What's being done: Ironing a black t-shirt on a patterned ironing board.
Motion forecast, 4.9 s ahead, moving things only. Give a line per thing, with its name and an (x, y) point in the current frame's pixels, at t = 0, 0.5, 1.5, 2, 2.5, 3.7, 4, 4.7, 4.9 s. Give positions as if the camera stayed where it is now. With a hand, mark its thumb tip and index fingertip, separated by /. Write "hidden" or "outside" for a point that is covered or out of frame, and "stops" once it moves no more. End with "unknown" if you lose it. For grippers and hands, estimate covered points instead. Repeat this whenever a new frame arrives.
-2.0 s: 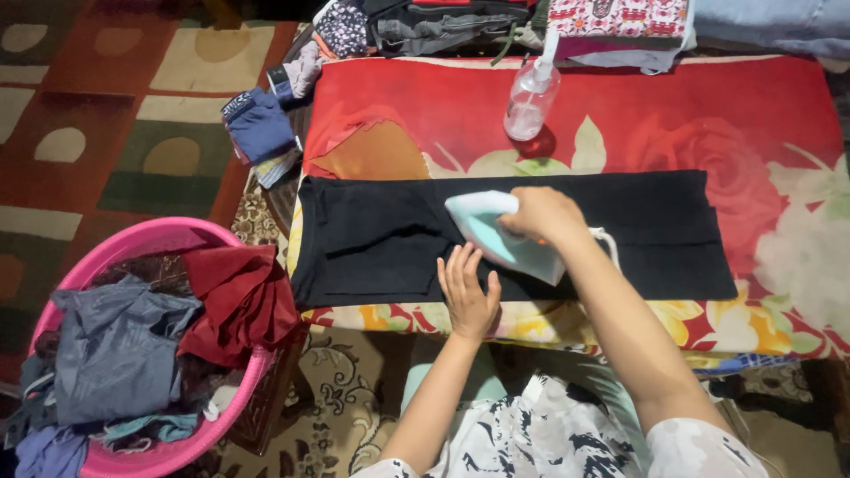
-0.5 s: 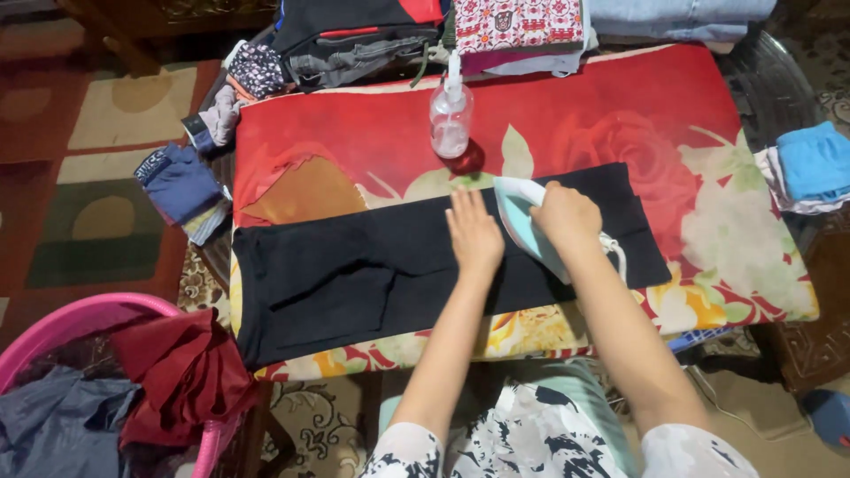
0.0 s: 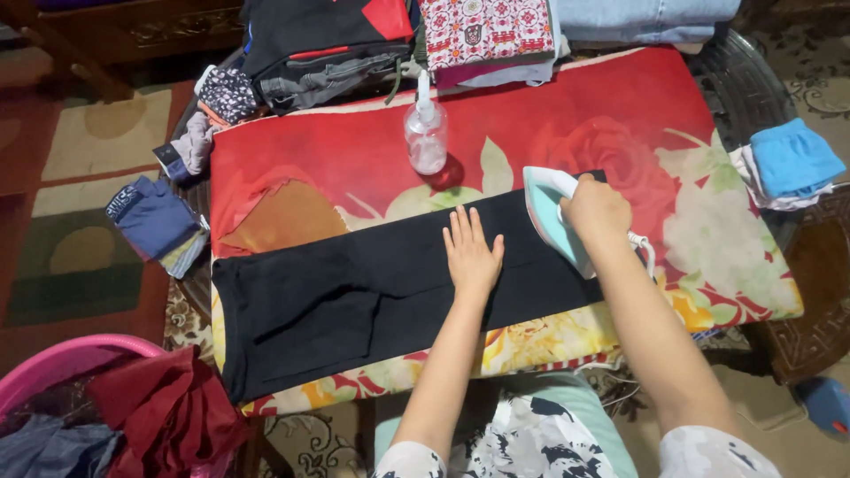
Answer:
white and teal iron: (563, 219) (609, 215) (623, 206) (614, 179) (468, 230) (255, 272) (252, 266) (265, 251) (295, 242)
left hand: (500, 237)/(470, 207) (503, 237)/(472, 209) (507, 237)/(472, 208) (502, 243)/(468, 211) (272, 292)/(239, 281) (201, 263)/(186, 262) (253, 288)/(249, 293) (273, 290)/(258, 287) (275, 289)/(260, 287)
right hand: (570, 203)/(585, 194) (618, 203)/(633, 197) (636, 197)/(647, 187) (631, 164)/(644, 155) (488, 220)/(490, 195) (284, 262)/(278, 248) (277, 249)/(277, 244) (281, 227)/(282, 223) (316, 225)/(312, 214)

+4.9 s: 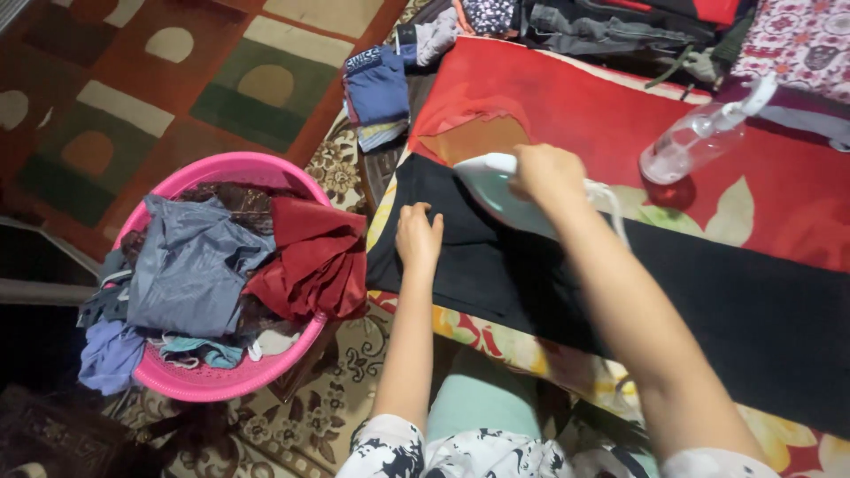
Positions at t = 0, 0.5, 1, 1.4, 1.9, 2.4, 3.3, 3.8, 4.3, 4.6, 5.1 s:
white and teal iron: (511, 191) (604, 270) (613, 284) (762, 344) outside outside stops
black printed t-shirt: (604, 289) (604, 289) (604, 289) (604, 289) (604, 289) (604, 289) (750, 318) (804, 365) (650, 315) (641, 303) (629, 295)
left hand: (441, 215)/(429, 205) (502, 221)/(475, 191) (515, 218)/(484, 182) (665, 298)/(658, 249) (666, 305)/(657, 257) (664, 304)/(657, 257) (762, 346)/(760, 286) (779, 315)/(785, 291) (561, 235)/(602, 236) (550, 236)/(579, 235) (536, 227)/(553, 218)
right hand: (524, 182)/(524, 168) (613, 262)/(626, 246) (630, 274)/(639, 261) (780, 346)/(809, 344) outside (844, 337)/outside outside outside (704, 285)/(734, 263) (735, 314)/(778, 294) (704, 310)/(746, 287)

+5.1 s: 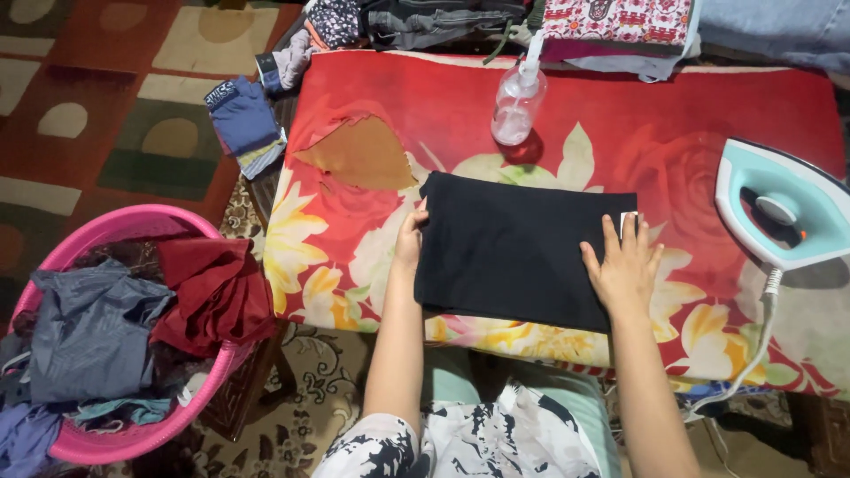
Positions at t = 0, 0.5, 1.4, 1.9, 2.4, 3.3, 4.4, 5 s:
clear spray bottle: (518, 101) (518, 101) (518, 101) (527, 123) (518, 288) (613, 333) (486, 307) (574, 318)
left hand: (427, 212)/(441, 200) (436, 208)/(423, 185) (476, 211)/(448, 180) (407, 225)/(379, 202) (408, 224)/(378, 202) (406, 228)/(383, 207) (389, 227)/(376, 207) (401, 223)/(388, 203)
right hand: (581, 244)/(609, 215) (574, 233)/(601, 201) (564, 164)/(595, 130) (529, 85)/(546, 51) (498, 224)/(493, 224) (615, 263)/(608, 263) (462, 248)/(469, 244) (567, 253)/(577, 247)

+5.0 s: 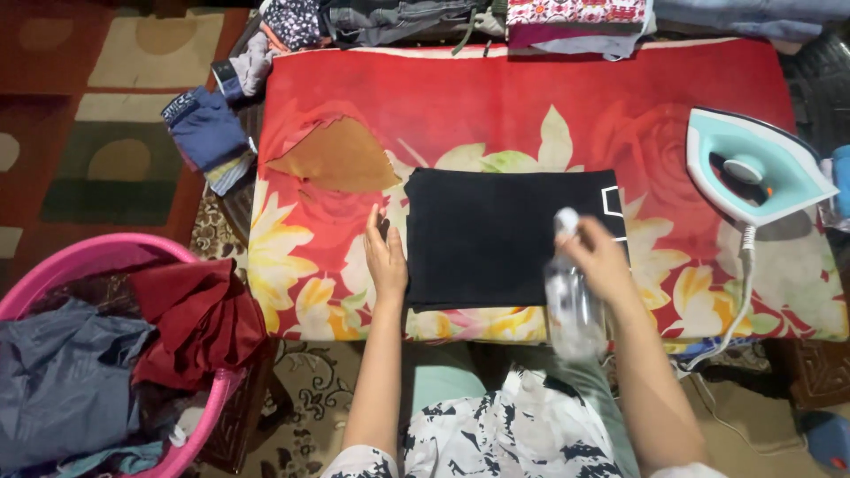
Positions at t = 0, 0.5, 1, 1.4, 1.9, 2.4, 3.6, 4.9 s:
white and teal iron: (753, 167) (753, 167) (751, 168) (651, 188) (471, 219) (435, 190) (439, 260) (541, 226)
clear spray bottle: (574, 300) (603, 91) (623, 92) stops
left hand: (392, 226)/(375, 206) (392, 226)/(380, 207) (399, 239)/(386, 219) (439, 291)/(435, 272) (472, 299)/(436, 262) (471, 300)/(434, 263) (417, 302)/(409, 288) (459, 243)/(441, 212)
right hand: (562, 237)/(569, 231) (612, 66)/(651, 27) (702, 198)/(715, 193) (666, 200)/(690, 182) (478, 221)/(490, 203) (442, 180)/(448, 169) (430, 247)/(455, 235) (542, 226)/(558, 199)

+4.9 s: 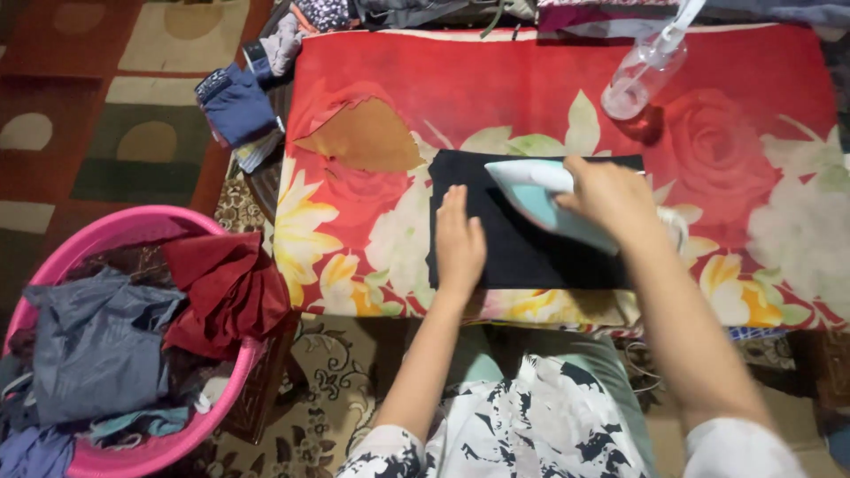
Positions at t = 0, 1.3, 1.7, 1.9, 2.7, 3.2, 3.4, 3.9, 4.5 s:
white and teal iron: (555, 203) (544, 197) (519, 218) (518, 228) (587, 213) (584, 228) (575, 262) (654, 289) (737, 186)
left hand: (473, 220)/(456, 188) (469, 216)/(461, 186) (462, 224)/(460, 192) (461, 225)/(458, 193) (543, 222)/(523, 187) (534, 217)/(525, 186) (529, 216)/(523, 183) (525, 214)/(522, 184) (533, 213)/(526, 184)
right hand: (557, 203)/(573, 178) (544, 175)/(559, 152) (520, 201)/(531, 172) (517, 211)/(529, 180) (599, 186)/(623, 164) (591, 205)/(610, 180) (579, 253)/(598, 221) (673, 279)/(688, 242) (636, 205)/(651, 194)

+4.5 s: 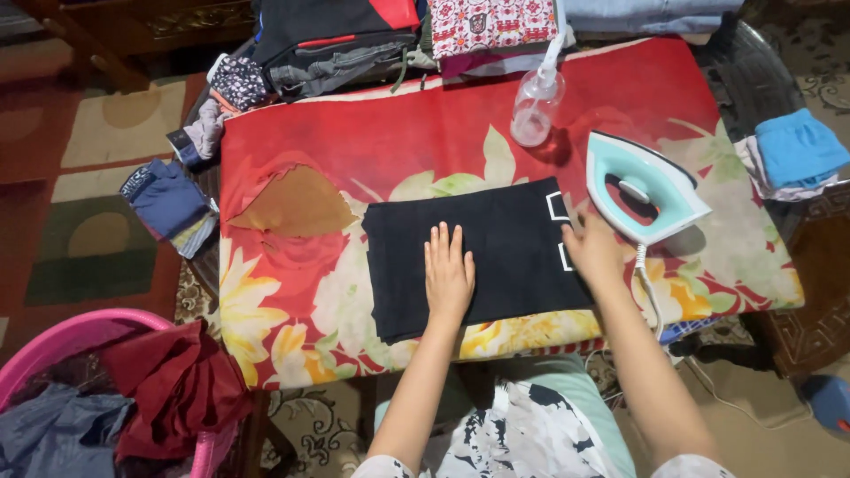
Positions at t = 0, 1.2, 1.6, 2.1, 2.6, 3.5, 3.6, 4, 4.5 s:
black printed t-shirt: (478, 259) (446, 207) (452, 220) (455, 250) stops
clear spray bottle: (538, 104) (538, 104) (538, 104) (538, 104) (527, 186) (487, 270) (472, 270) (433, 249) (505, 266)
left hand: (469, 253)/(456, 227) (387, 256)/(411, 249) (427, 316)/(413, 295) (479, 311)/(452, 271) unknown
right hand: (566, 227)/(578, 213) (484, 286)/(459, 265) (501, 301)/(476, 280) (542, 131)/(580, 89) (527, 133)/(525, 119) (453, 216)/(453, 222) (433, 220)/(435, 228) (397, 201)/(405, 212) (467, 213)/(473, 217)

